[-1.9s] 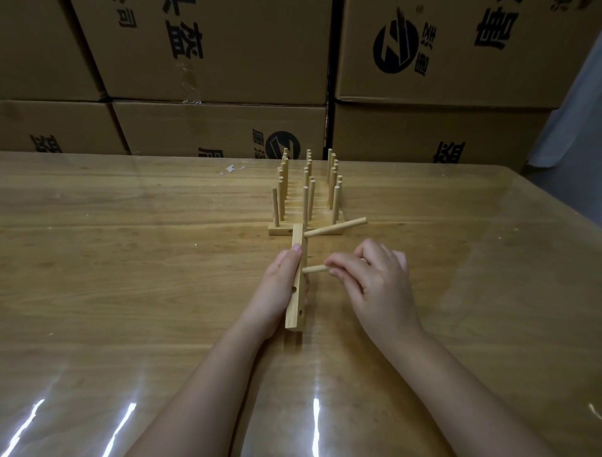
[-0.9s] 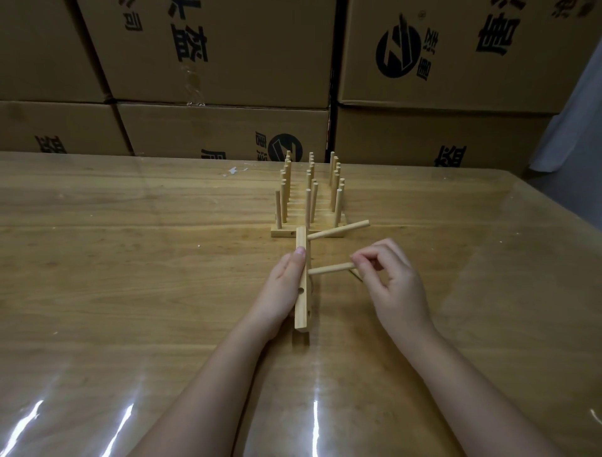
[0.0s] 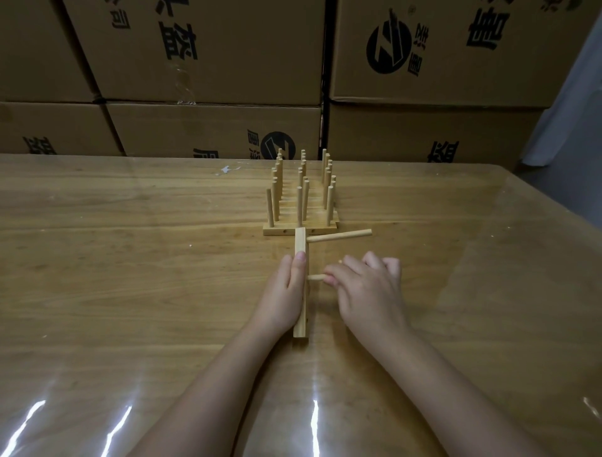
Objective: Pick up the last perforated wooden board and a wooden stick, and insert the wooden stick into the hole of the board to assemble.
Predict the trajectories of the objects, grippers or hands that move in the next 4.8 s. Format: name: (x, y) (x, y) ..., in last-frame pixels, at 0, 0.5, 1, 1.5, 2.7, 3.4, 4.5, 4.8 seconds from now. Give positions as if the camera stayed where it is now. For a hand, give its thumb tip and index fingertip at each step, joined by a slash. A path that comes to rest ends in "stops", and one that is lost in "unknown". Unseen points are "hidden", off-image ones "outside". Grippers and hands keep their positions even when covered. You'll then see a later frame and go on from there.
perforated wooden board: (301, 282) (301, 279) (270, 255) (266, 246) (272, 256) (262, 259) (268, 262) (270, 262)
wooden stick: (340, 236) (340, 235) (244, 209) (226, 209) (274, 199) (262, 202) (285, 206) (292, 208)
wooden stick: (338, 276) (338, 276) (273, 218) (265, 211) (300, 230) (279, 228) (296, 242) (301, 246)
wooden stick: (352, 275) (352, 275) (352, 275) (351, 272) (328, 271) (310, 277) (307, 286) (310, 288)
left hand: (302, 252)/(314, 271) (301, 250)/(315, 266) (250, 240)/(275, 248) (245, 237)/(258, 238) (261, 236)/(277, 245) (241, 239)/(272, 252) (252, 239)/(279, 257) (253, 239)/(279, 258)
right hand: (329, 275)/(323, 274) (325, 274)/(322, 271) (367, 251)/(361, 237) (353, 270)/(357, 271) (326, 272)/(318, 264) (315, 275)/(306, 272) (308, 283)/(303, 282) (309, 285)/(306, 285)

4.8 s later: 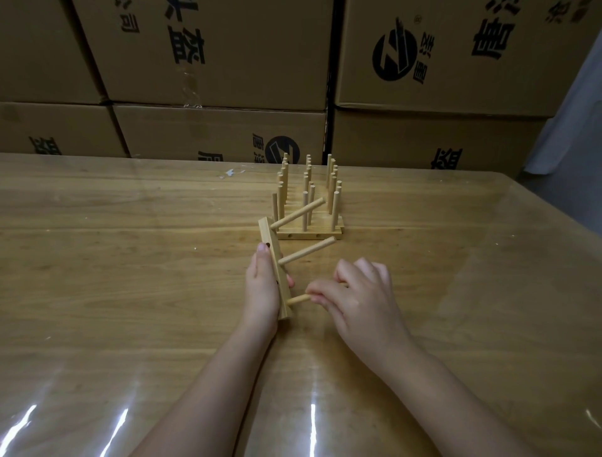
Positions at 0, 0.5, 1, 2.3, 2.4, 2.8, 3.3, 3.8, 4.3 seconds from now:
perforated wooden board: (276, 267) (278, 267) (283, 270) (308, 287) (308, 288) (313, 293) (310, 299) (309, 304) (307, 293)
wooden stick: (298, 213) (302, 216) (312, 221) (359, 262) (359, 261) (364, 274) (364, 283) (364, 288) (354, 271)
wooden stick: (307, 251) (310, 254) (318, 256) (343, 296) (344, 296) (350, 311) (348, 319) (347, 326) (347, 304)
wooden stick: (317, 294) (318, 296) (322, 297) (335, 339) (335, 338) (332, 351) (328, 361) (326, 367) (333, 346)
left hand: (259, 244)/(284, 263) (261, 244)/(286, 262) (271, 244)/(294, 261) (310, 257)/(327, 274) (310, 257)/(327, 273) (320, 264)/(325, 291) (324, 271)/(337, 258) (325, 278)/(335, 259) (314, 263)/(326, 249)
right hand: (316, 291)/(313, 291) (314, 294)/(310, 295) (315, 289)/(310, 276) (333, 281)/(335, 300) (352, 268)/(357, 292) (361, 264)/(361, 262) (353, 271)/(355, 290) (354, 270)/(359, 302) (373, 247)/(360, 251)

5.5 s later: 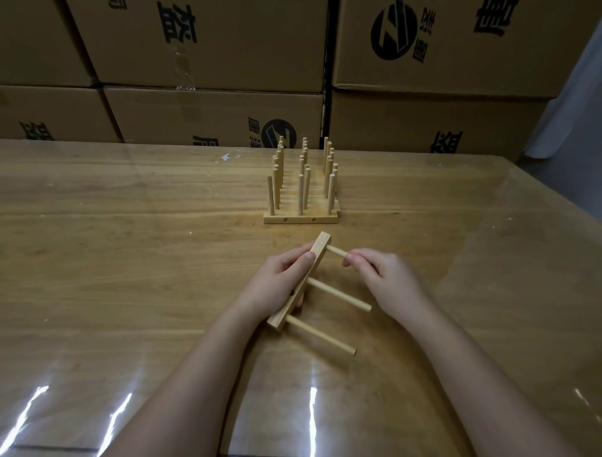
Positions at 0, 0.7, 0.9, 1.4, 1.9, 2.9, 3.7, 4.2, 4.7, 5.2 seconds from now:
perforated wooden board: (301, 279) (295, 270) (297, 271) (297, 269) (298, 271) (277, 253) (274, 254) (271, 251) (281, 250) (292, 266)
wooden stick: (354, 258) (346, 242) (348, 242) (346, 241) (349, 240) (303, 200) (300, 230) (299, 248) (314, 247) (332, 245)
wooden stick: (340, 294) (335, 277) (336, 280) (336, 273) (336, 277) (311, 237) (309, 245) (301, 233) (310, 238) (329, 272)
wooden stick: (322, 335) (322, 319) (322, 321) (325, 315) (324, 318) (320, 275) (313, 286) (314, 270) (315, 284) (313, 314)
left hand: (314, 252)/(323, 237) (304, 239)/(315, 228) (305, 241)/(318, 227) (303, 241)/(318, 229) (304, 241)/(317, 228) (268, 227)/(281, 224) (263, 228)/(282, 246) (255, 227)/(279, 246) (269, 223)/(298, 234) (297, 237)/(310, 223)
right hand: (349, 253)/(341, 267) (356, 246)/(347, 240) (359, 244)/(352, 237) (355, 244)/(346, 235) (359, 243)/(353, 235) (361, 240)/(358, 260) (309, 283)/(308, 284) (365, 234)/(348, 232) (292, 251)/(288, 243) (332, 249)/(329, 250)

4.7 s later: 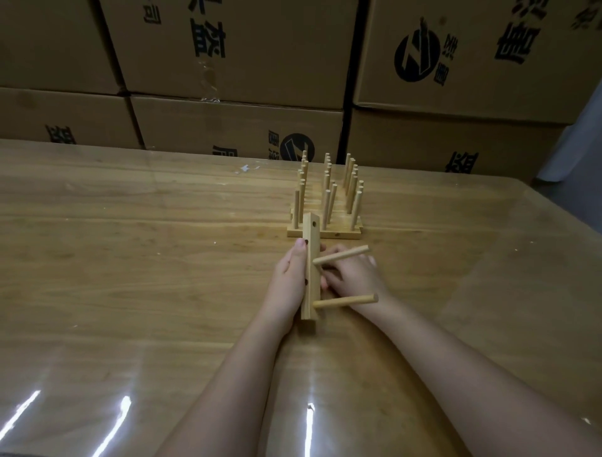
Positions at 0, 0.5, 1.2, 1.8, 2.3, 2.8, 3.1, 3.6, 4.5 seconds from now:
perforated wooden board: (311, 266) (323, 282) (328, 288) (328, 293) (328, 289) (323, 286) (324, 286) (328, 292) (331, 291)
wooden stick: (345, 264) (365, 264) (379, 270) (384, 272) (412, 252) (375, 266) (377, 267) (387, 267) (384, 269)
wooden stick: (341, 254) (361, 290) (365, 300) (366, 306) (363, 297) (357, 291) (358, 292) (366, 304) (370, 303)
wooden stick: (345, 302) (344, 332) (348, 342) (348, 348) (346, 339) (335, 334) (338, 335) (349, 345) (357, 343)
left hand: (301, 238)/(328, 250) (329, 253)/(343, 239) (336, 260)/(352, 246) (341, 265)/(349, 246) (335, 259)/(349, 247) (332, 258)/(347, 247) (332, 257)/(345, 244) (339, 265)/(349, 247) (341, 264)/(348, 244)
right hand: (317, 266)/(313, 257) (361, 267)/(359, 268) (366, 265)/(363, 265) (370, 266)/(370, 267) (401, 245)/(400, 248) (370, 267)/(368, 260) (371, 269)/(367, 263) (377, 268)/(374, 263) (369, 265)/(364, 249)

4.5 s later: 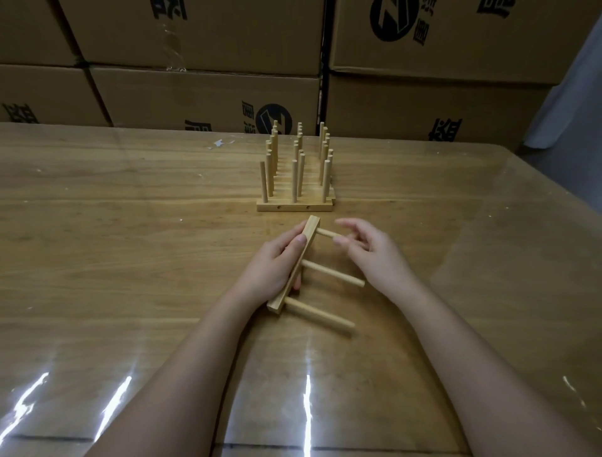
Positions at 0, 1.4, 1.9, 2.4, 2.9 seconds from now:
perforated wooden board: (295, 263) (304, 242) (321, 239) (303, 253) (295, 223)
wooden stick: (345, 238) (266, 200) (286, 197) (265, 227) (265, 196)
wooden stick: (334, 273) (307, 205) (325, 202) (305, 228) (298, 197)
wooden stick: (321, 313) (348, 202) (365, 202) (344, 228) (331, 198)
left hand: (304, 235)/(312, 215) (260, 209)/(277, 214) (277, 225)/(279, 213) (266, 254)/(267, 234) (265, 223)/(258, 211)
right hand: (333, 235)/(329, 220) (341, 229)/(324, 233) (352, 231)/(348, 225) (340, 256)/(340, 243) (332, 221)/(333, 213)

